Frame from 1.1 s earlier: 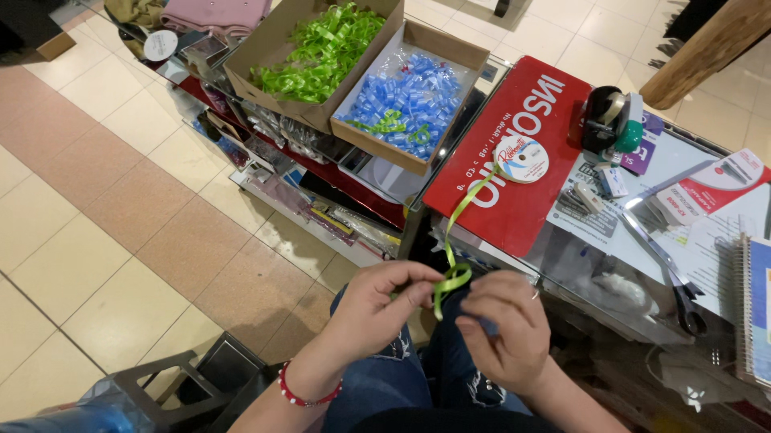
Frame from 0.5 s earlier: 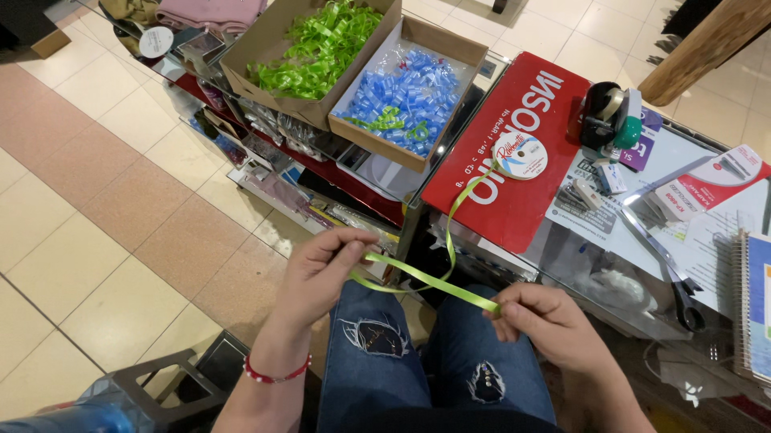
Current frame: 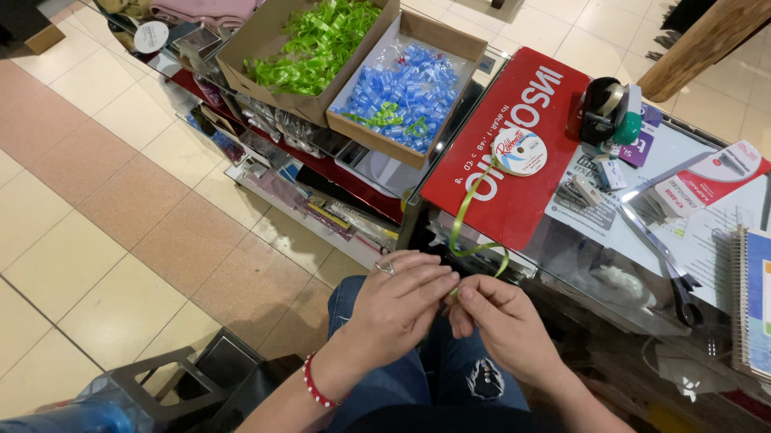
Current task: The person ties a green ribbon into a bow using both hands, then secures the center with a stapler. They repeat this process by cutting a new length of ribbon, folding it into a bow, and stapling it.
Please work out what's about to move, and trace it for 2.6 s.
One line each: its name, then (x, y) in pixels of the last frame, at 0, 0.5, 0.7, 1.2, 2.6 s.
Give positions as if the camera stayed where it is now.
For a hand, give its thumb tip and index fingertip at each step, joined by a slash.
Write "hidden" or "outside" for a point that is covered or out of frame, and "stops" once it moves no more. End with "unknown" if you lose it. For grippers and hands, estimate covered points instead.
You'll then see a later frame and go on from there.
green satin ribbon: (482, 255) (440, 276) (452, 281) (458, 268) (435, 284)
left hand: (437, 289)/(457, 276) (422, 266)/(434, 260) (431, 270)/(440, 264) (445, 281)/(446, 275) (438, 274)/(438, 270)
right hand: (463, 288)/(458, 311) (452, 317)/(445, 314) (458, 308)/(452, 300) (460, 282)/(463, 273) (449, 271)/(446, 266)

